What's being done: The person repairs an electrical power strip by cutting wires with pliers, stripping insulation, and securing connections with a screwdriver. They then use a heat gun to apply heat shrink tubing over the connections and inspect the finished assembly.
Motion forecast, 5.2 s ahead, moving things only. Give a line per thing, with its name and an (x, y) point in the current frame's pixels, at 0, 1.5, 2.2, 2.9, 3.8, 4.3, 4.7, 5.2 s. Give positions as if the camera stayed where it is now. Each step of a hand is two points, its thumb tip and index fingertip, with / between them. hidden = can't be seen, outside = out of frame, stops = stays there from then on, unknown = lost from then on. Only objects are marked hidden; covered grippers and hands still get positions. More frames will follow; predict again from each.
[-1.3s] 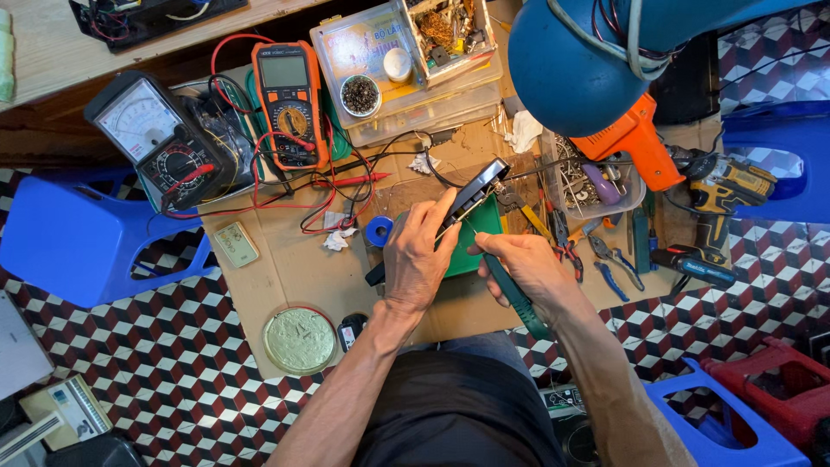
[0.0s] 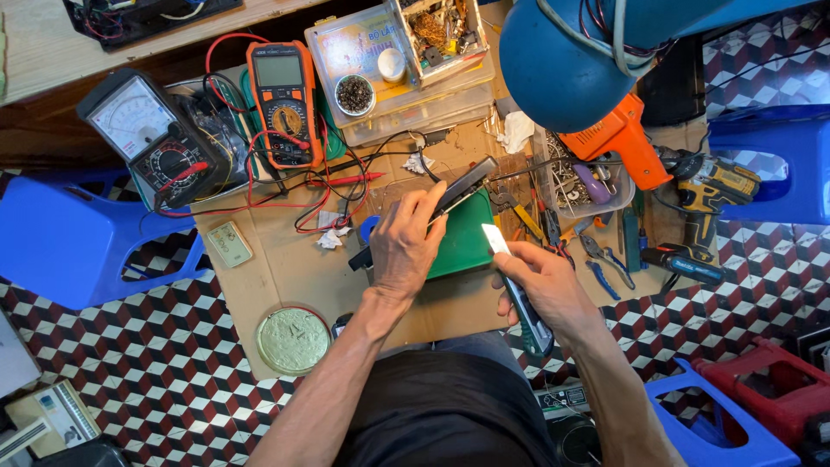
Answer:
black power strip: (428, 211) (455, 239) (462, 243) (461, 242) (443, 244) (433, 235) stops
green utility knife: (519, 293) (508, 250) (506, 252) (503, 254) (508, 261) (496, 229) (493, 224) (488, 216)
right hand: (502, 258)/(491, 258) (502, 260)/(499, 241) (495, 261)/(498, 247) (493, 264)/(492, 249) (508, 271)/(516, 248) (504, 243)/(498, 214) (500, 236)/(491, 210) (500, 227)/(487, 205)

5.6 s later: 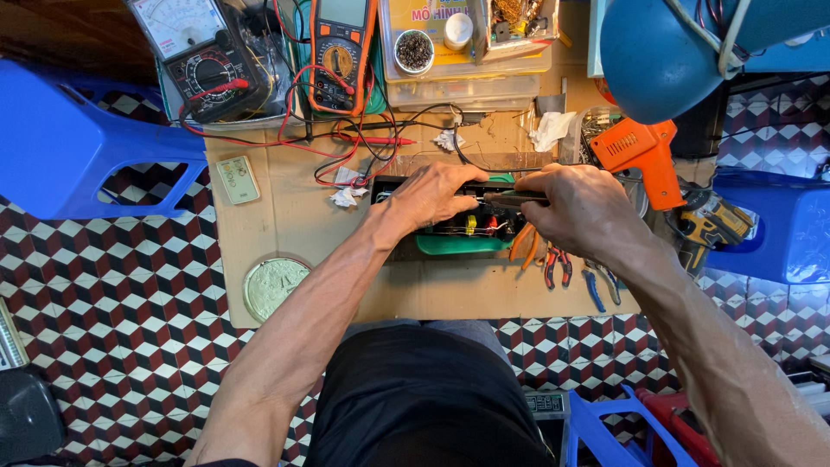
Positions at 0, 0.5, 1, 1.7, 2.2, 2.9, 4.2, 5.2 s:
black power strip: (446, 209) (446, 205) (449, 206) (448, 204) (448, 203) (447, 202) (460, 228) (452, 218)
green utility knife: (521, 200) (522, 202) (524, 203) (516, 207) (515, 205) (511, 206) (512, 236) (577, 310)
left hand: (475, 204)/(485, 176) (476, 205)/(487, 178) (474, 204)/(486, 176) (472, 201)/(487, 167) (469, 204)/(490, 163) (467, 203)/(491, 159) (465, 206)/(463, 182) (463, 194)/(465, 171)
right hand: (528, 207)/(519, 188) (529, 209)/(521, 190) (532, 212)/(528, 194) (524, 213)/(519, 196) (529, 211)/(521, 196) (522, 214)/(513, 197) (512, 248)/(516, 221) (577, 319)/(584, 300)

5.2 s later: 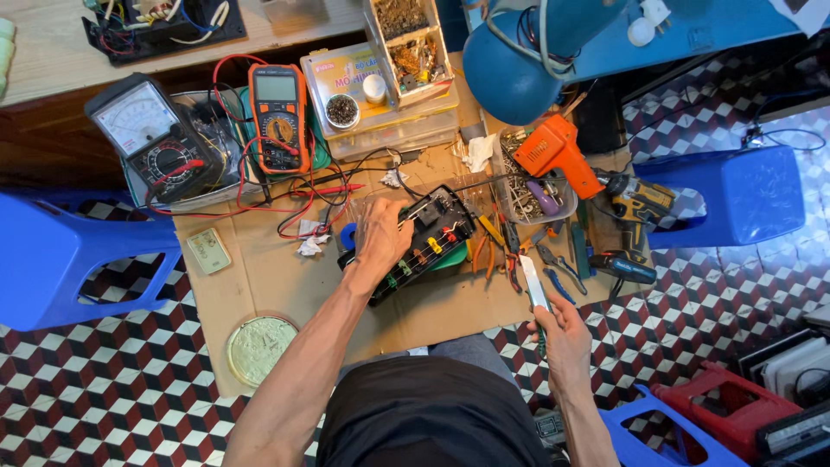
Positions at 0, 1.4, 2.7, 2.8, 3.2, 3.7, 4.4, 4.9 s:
left hand: (411, 222)/(409, 204) (465, 246)/(448, 209) (437, 217)/(431, 209) (439, 214)/(433, 209) (436, 214)/(432, 210) (428, 218)/(423, 215) (353, 229)/(351, 218) (352, 316)/(342, 306)
right hand: (538, 308)/(542, 291) (459, 203)/(462, 202) (456, 225)/(459, 216) (457, 224)/(459, 218) (457, 224)/(459, 218) (457, 225)/(460, 220) (457, 225)/(460, 220) (469, 230)/(466, 221)

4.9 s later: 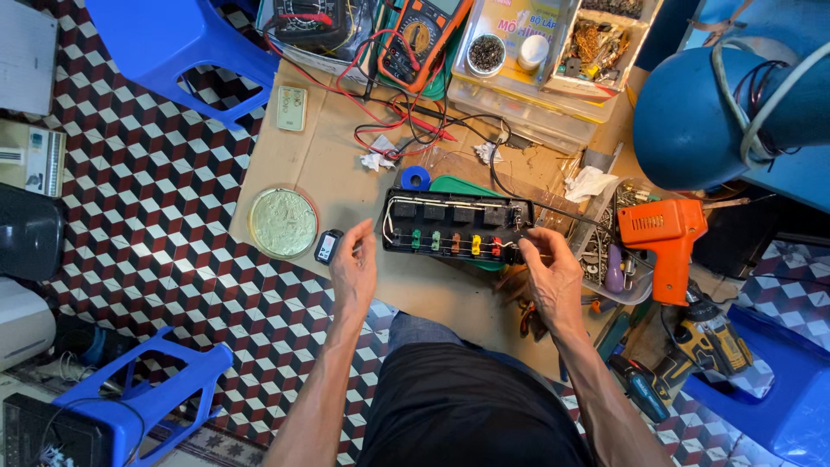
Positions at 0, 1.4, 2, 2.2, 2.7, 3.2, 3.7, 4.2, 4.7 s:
left hand: (369, 237)/(369, 223) (384, 218)/(382, 217) (386, 241)/(385, 233) (387, 242)/(387, 234) (385, 244)/(386, 235) (385, 244)/(386, 239) (378, 245)/(385, 235) (387, 216)/(388, 194) (461, 219)/(468, 202)
right hand: (525, 244)/(530, 235) (528, 371)/(530, 364) (484, 335)/(486, 327) (480, 305)/(485, 295) (468, 283)/(497, 257) (468, 284)/(500, 257) (464, 283)/(504, 256) stops

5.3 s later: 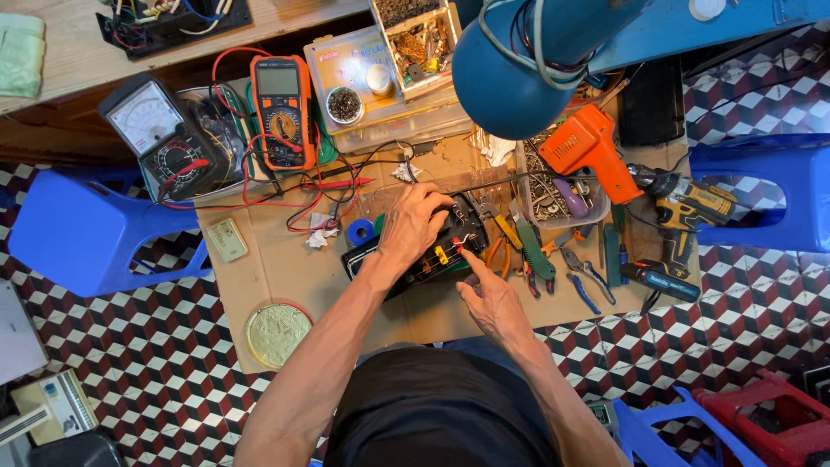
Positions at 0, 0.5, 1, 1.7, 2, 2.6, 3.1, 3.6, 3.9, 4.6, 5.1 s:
orange soldering gun: (586, 147) (586, 147) (586, 147) (586, 147) (586, 147) (586, 147) (586, 147) (586, 147) (586, 147) (585, 153) (614, 146)
left hand: (442, 214)/(446, 202) (438, 221)/(436, 206) (433, 224)/(431, 213) (450, 221)/(447, 209) (451, 220)/(452, 213) (454, 223)/(452, 215) (453, 223)/(453, 216) (454, 224)/(453, 216) (453, 218)/(452, 208) (422, 234)/(423, 222) (463, 232)/(455, 226)
right hand: (461, 287)/(465, 249) (472, 246)/(475, 232) (469, 229)/(471, 228) (466, 229)/(470, 228) (465, 225)/(470, 226) (470, 206)/(475, 208) (467, 228)/(472, 230) (460, 230)/(466, 230) (531, 258)/(541, 247) (594, 191)/(619, 142) (619, 181)/(638, 140)

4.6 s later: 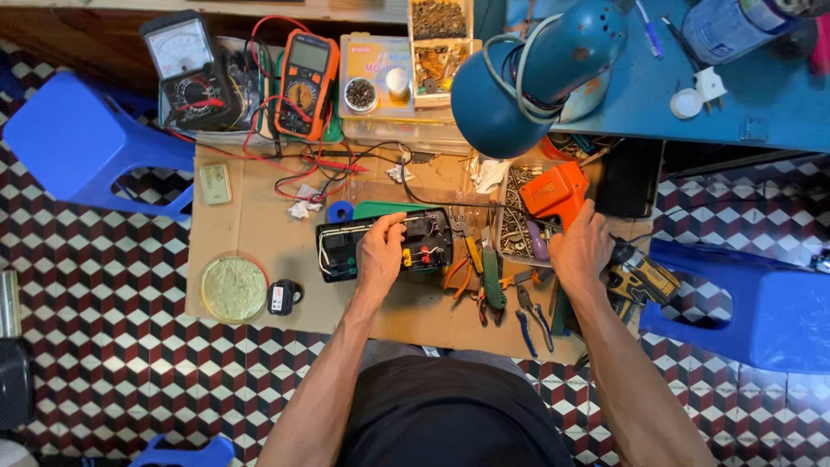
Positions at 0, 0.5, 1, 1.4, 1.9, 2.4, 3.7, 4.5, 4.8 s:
orange soldering gun: (559, 197) (582, 194) (510, 255) (621, 249) (550, 227) (549, 250) (488, 258) (482, 267) (483, 266)
small white cup of dark metal bits: (359, 95) (359, 95) (359, 95) (359, 95) (359, 95) (360, 91) (411, 229) stops
left hand: (397, 224)/(402, 215) (434, 235)/(429, 228) (430, 234)/(426, 234) (438, 233)/(434, 231) (420, 227)/(415, 226) (372, 109)/(348, 71) (421, 243)/(401, 212) stops
right hand: (562, 235)/(592, 197) (582, 229)/(606, 197) (478, 274)/(481, 274) (571, 240)/(571, 247) (504, 234)/(511, 229) (509, 258)/(515, 252) (466, 281)/(466, 260) (469, 289)/(469, 266) (471, 290)/(470, 268)

